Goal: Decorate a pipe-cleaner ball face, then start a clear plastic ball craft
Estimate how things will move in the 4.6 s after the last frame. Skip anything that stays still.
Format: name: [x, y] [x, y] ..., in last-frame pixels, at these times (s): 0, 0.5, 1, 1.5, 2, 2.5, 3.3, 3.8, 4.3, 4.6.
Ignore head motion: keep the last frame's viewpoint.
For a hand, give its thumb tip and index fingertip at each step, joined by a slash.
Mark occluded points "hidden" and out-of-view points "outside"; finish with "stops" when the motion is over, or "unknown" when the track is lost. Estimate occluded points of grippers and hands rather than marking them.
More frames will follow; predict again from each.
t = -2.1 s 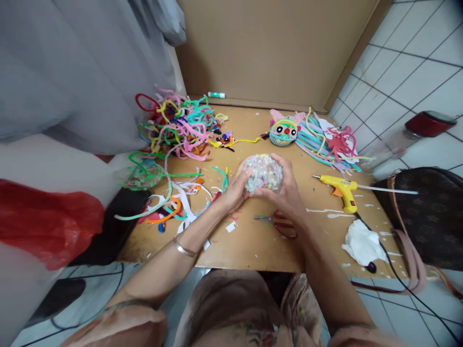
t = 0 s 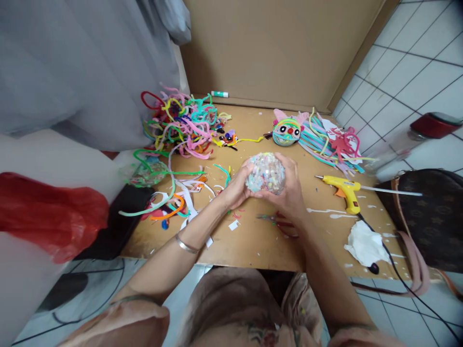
clear plastic half-ball with pastel filling: [255, 175] [257, 177] [260, 175] [265, 174] [265, 173] [267, 170] [259, 170] stops
clear plastic half-ball with confetti: [271, 173] [272, 173] [276, 172] [277, 170] [276, 169] [277, 166] [268, 166] [265, 170] stops
left hand: [255, 162]/[262, 157] [255, 163]/[263, 158] [252, 163]/[253, 152] [264, 174]/[262, 169] [262, 174]/[262, 171] [264, 173]/[260, 171] [253, 171]/[251, 158] [254, 172]/[252, 166] [245, 161]/[240, 159] [245, 158]/[242, 160]
right hand: [252, 192]/[272, 154] [259, 189]/[272, 154] [256, 185]/[278, 155] [257, 187]/[281, 152] [258, 185]/[280, 151] [263, 179]/[285, 151] [253, 185]/[287, 150] [255, 188]/[279, 156] [253, 191]/[277, 156] [253, 189]/[279, 160]

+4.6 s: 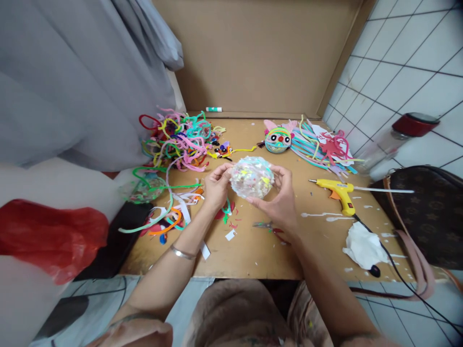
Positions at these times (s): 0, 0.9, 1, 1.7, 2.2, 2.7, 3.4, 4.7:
clear plastic half-ball with pastel filling: [247, 179] [247, 182] [248, 182] [250, 181] [250, 180] [246, 181] [246, 173] [258, 179]
clear plastic half-ball with confetti: [253, 179] [255, 180] [256, 180] [258, 179] [258, 179] [254, 178] [254, 171] [269, 179]
left hand: [236, 169]/[234, 171] [237, 169]/[239, 173] [237, 171]/[239, 173] [237, 175]/[239, 176] [237, 173]/[239, 175] [234, 170]/[236, 173] [231, 172]/[235, 173] [245, 182]/[243, 163]
right hand: [246, 197]/[269, 168] [246, 206]/[263, 163] [246, 206]/[264, 163] [249, 200]/[263, 163] [250, 199]/[264, 161] [250, 194]/[258, 165] [254, 188]/[267, 161] [257, 185]/[272, 164]

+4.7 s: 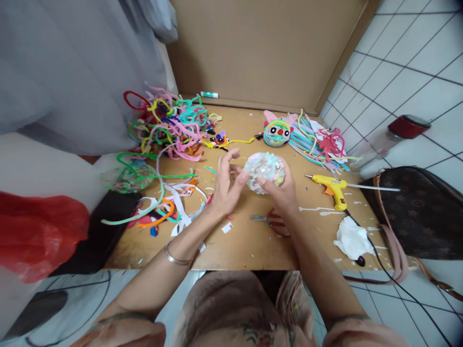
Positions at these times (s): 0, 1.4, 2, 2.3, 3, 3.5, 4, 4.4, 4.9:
clear plastic half-ball with pastel filling: [259, 172] [249, 180] [250, 179] [251, 180] [251, 184] [250, 186] [247, 184] stops
clear plastic half-ball with confetti: [271, 173] [261, 177] [263, 176] [264, 176] [262, 177] [261, 179] stops
left hand: [247, 174]/[243, 154] [255, 169]/[254, 165] [256, 172]/[252, 160] [257, 173]/[253, 160] [248, 165]/[259, 172] [247, 166]/[260, 173] [243, 164]/[261, 169] stops
right hand: [258, 178]/[272, 157] [254, 183]/[260, 161] [252, 189]/[260, 159] [255, 185]/[263, 157] [258, 175]/[261, 161] [258, 174]/[262, 159] [251, 188]/[253, 163] [250, 187]/[252, 163] [246, 211]/[253, 163]

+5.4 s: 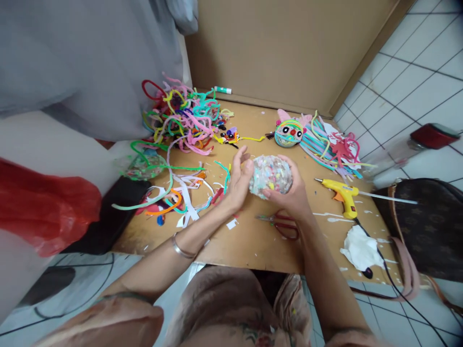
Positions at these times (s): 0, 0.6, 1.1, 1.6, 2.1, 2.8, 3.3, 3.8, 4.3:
clear plastic half-ball with confetti: [276, 175] [277, 177] [276, 177] [275, 178] [267, 175] stops
left hand: [251, 161]/[252, 147] [266, 173]/[268, 156] [262, 169]/[265, 161] [262, 169]/[263, 163] [252, 162]/[253, 159] [251, 164]/[258, 162] stops
right hand: [261, 190]/[276, 157] [266, 194]/[274, 157] [257, 198]/[272, 158] [259, 203]/[271, 157] [275, 187]/[278, 152] [266, 182]/[272, 160] [261, 185]/[268, 163] [258, 191]/[268, 163] [252, 199]/[270, 157]

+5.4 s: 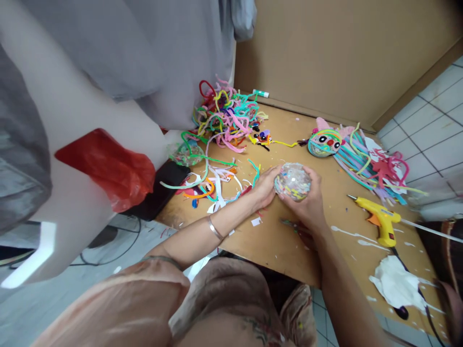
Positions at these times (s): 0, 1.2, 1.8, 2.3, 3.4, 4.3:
clear plastic half-ball with confetti: [295, 181] [301, 176] [298, 179] [308, 174] [318, 157] [211, 154]
left hand: [286, 167]/[287, 169] [282, 160]/[294, 169] [291, 168]/[292, 164] [279, 161]/[286, 165] [278, 161]/[289, 171] [264, 161]/[280, 169]
right hand: [280, 194]/[301, 168] [305, 181]/[313, 163] [297, 195]/[310, 169] [307, 179]/[315, 165] [302, 161]/[326, 147] [248, 119]/[245, 121]

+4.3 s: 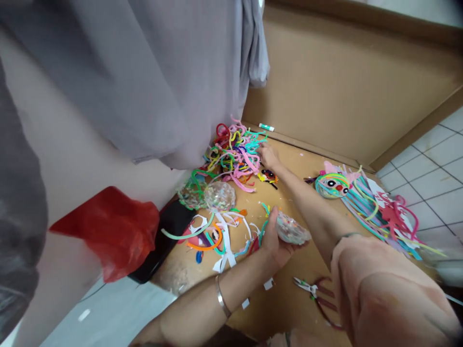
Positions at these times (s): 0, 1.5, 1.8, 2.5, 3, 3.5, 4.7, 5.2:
clear plastic half-ball with pastel filling: [291, 230] [290, 217] [327, 262] [321, 239] [320, 239] stops
clear plastic half-ball with sequins: hidden [284, 167] [343, 220] [348, 245] [347, 245] [340, 240] [340, 243] [339, 244]
left hand: [275, 207]/[292, 217] [317, 242]/[295, 194] [347, 304]/[346, 252] [338, 246]/[324, 216] [339, 254]/[323, 217] [331, 252]/[315, 215] [332, 254]/[319, 219] [329, 260]/[318, 222]
right hand: [256, 156]/[253, 157] [278, 153]/[282, 160] [348, 220]/[336, 195] [343, 260]/[339, 219] [355, 264]/[340, 221] [360, 233]/[329, 218] [334, 268]/[339, 219] [339, 265]/[336, 218]

